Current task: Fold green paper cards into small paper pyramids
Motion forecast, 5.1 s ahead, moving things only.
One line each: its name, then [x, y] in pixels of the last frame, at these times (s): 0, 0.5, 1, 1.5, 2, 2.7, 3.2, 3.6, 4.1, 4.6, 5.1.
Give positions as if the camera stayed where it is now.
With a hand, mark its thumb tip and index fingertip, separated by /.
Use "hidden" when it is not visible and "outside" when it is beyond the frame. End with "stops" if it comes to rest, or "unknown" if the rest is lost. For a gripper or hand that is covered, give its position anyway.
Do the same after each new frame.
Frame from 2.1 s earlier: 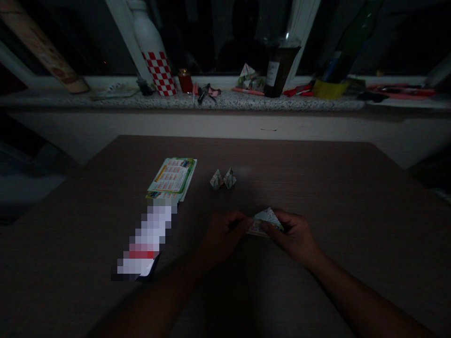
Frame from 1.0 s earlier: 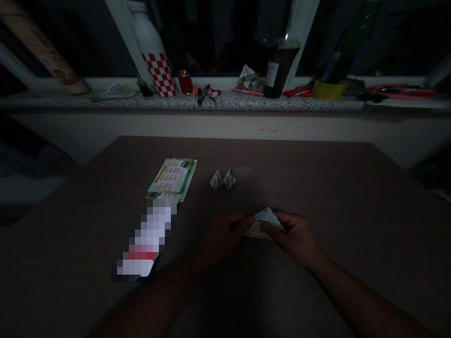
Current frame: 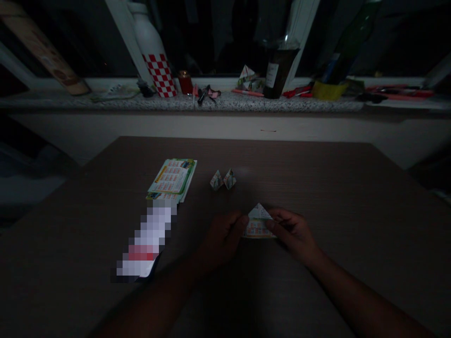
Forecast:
folded green and white printed paper card: [259, 223] [261, 219] [258, 229] [255, 238] [254, 225] [256, 222] [258, 222] [256, 219] stops
left hand: [247, 218]/[243, 234] [245, 215]/[242, 232] [243, 213]/[238, 230] [246, 213]/[239, 230] [245, 225]/[246, 214] [247, 236]/[248, 220] [248, 235]/[249, 226] [248, 227]/[248, 224] [250, 223]/[250, 222] [250, 220]/[249, 221] [250, 218]/[249, 220]
right hand: [266, 223]/[259, 219] [279, 209]/[267, 212] [270, 220]/[266, 208] [267, 225]/[264, 222] [268, 216]/[265, 216] [267, 234]/[262, 219] [266, 234]/[261, 224] [267, 225]/[261, 223] [265, 220]/[258, 216] [260, 219]/[256, 213] [260, 219]/[256, 217]

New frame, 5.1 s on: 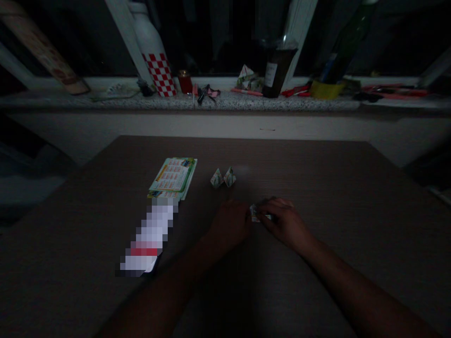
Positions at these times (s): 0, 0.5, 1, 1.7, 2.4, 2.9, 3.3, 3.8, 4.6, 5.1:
folded green and white printed paper card: [255, 214] [257, 214] [259, 213] [265, 215] [260, 217] [261, 222] [259, 227] [256, 229] [261, 230] [263, 234]
left hand: [250, 215]/[249, 217] [251, 216]/[248, 217] [250, 217]/[249, 218] [257, 217]/[256, 215] [256, 217]/[256, 223] [256, 222]/[255, 226] [253, 221]/[253, 229] [251, 218]/[251, 223] [254, 222]/[254, 222] [255, 227]/[255, 226]
right hand: [260, 216]/[255, 214] [259, 218]/[255, 207] [255, 219]/[252, 205] [265, 212]/[275, 208] [261, 217]/[278, 220] [258, 225]/[258, 226] [255, 227]/[258, 233] [252, 228]/[256, 234] [257, 230]/[261, 238] [260, 234]/[267, 243]

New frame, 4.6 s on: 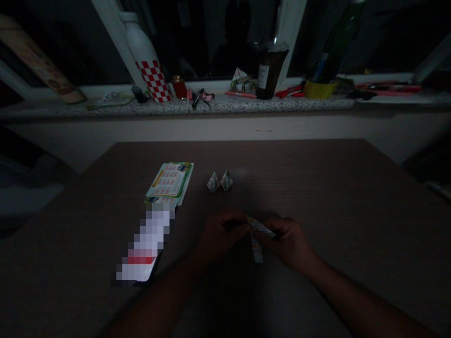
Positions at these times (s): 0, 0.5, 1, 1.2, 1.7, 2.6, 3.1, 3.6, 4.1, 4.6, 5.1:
folded green and white printed paper card: [257, 234] [260, 238] [260, 239] [259, 238] [257, 235] [266, 216] [268, 212] [264, 220] [262, 225] [262, 224] [268, 225]
left hand: [251, 226]/[250, 226] [252, 231]/[251, 230] [251, 231]/[250, 231] [249, 227]/[249, 230] [245, 218]/[246, 225] [260, 234]/[261, 229] [262, 237]/[255, 221] [255, 226]/[253, 222] [246, 221]/[248, 219] [248, 226]/[248, 217] [251, 227]/[248, 227]
right hand: [253, 234]/[258, 242] [257, 238]/[264, 247] [256, 240]/[264, 248] [255, 240]/[265, 248] [252, 234]/[254, 241] [262, 219]/[260, 217] [265, 213]/[263, 216] [260, 220]/[258, 225] [258, 227]/[259, 230] [260, 227]/[262, 230] [262, 227]/[264, 231]

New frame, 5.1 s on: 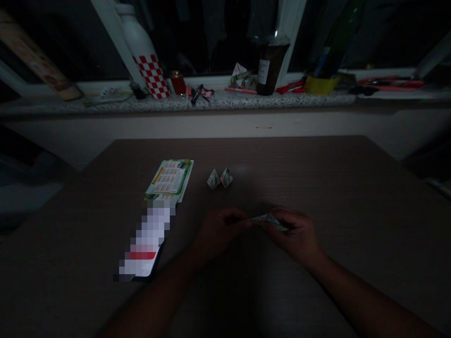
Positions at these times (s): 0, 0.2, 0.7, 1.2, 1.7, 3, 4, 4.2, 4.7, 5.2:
folded green and white printed paper card: [268, 222] [268, 221] [264, 220] [263, 220] [263, 217] [250, 213] [250, 220] [251, 220] [251, 220] [245, 210]
left hand: [251, 223]/[248, 224] [251, 224]/[249, 229] [250, 226]/[239, 242] [251, 224]/[241, 241] [250, 221]/[239, 241] [251, 217]/[260, 227] [254, 222]/[260, 244] [255, 224]/[259, 243] [253, 223]/[258, 239] [247, 211]/[251, 223]
right hand: [262, 223]/[264, 227] [260, 224]/[264, 228] [259, 226]/[258, 226] [258, 227]/[258, 230] [260, 223]/[258, 223] [263, 218]/[258, 210] [265, 219]/[273, 239] [265, 219]/[275, 241] [265, 219]/[276, 246] [271, 213]/[267, 211]

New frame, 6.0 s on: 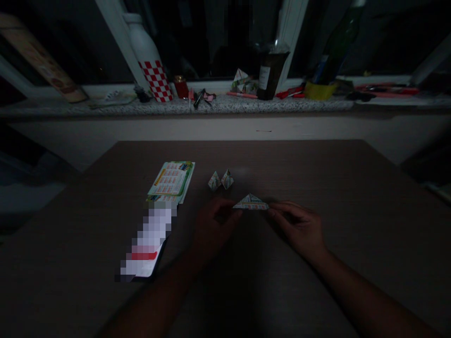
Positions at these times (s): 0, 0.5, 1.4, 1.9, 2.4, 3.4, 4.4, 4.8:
folded green and white printed paper card: [251, 204] [251, 205] [255, 211] [255, 210] [264, 227] [255, 212] [257, 220] [256, 219]
left hand: [240, 213]/[236, 207] [241, 213]/[238, 208] [254, 226]/[257, 221] [248, 221]/[249, 216] [252, 218]/[252, 214] [249, 216]/[249, 215] [249, 226]/[251, 226] [250, 225]/[244, 223]
right hand: [270, 211]/[268, 209] [270, 213]/[267, 211] [263, 223]/[259, 211] [265, 218]/[262, 207] [266, 225]/[261, 221] [268, 219]/[268, 205] [268, 226]/[264, 225] [267, 225]/[266, 225]

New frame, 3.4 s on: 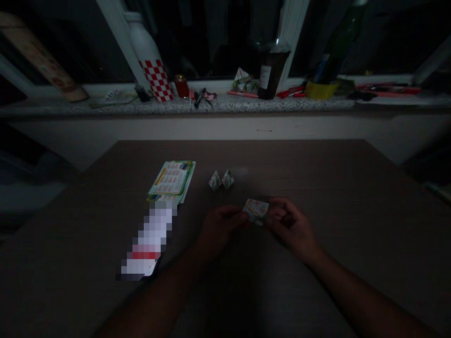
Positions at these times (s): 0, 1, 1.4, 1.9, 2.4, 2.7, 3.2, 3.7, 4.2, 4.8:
folded green and white printed paper card: [256, 211] [257, 219] [257, 219] [256, 216] [255, 212] [254, 213] [255, 215] [256, 223] [256, 227] [256, 233]
left hand: [249, 215]/[250, 214] [249, 226]/[251, 225] [250, 224]/[245, 223] [249, 219]/[237, 220] [255, 223]/[250, 222] [254, 224]/[249, 225] [257, 230]/[256, 223] [256, 228]/[256, 229] stops
right hand: [268, 219]/[268, 205] [269, 225]/[265, 225] [267, 224]/[266, 224] [265, 220]/[266, 208] [256, 228]/[256, 220] [257, 226]/[256, 219] [257, 227]/[258, 222] [259, 227]/[256, 224] [259, 228]/[255, 224] [258, 231]/[254, 228]

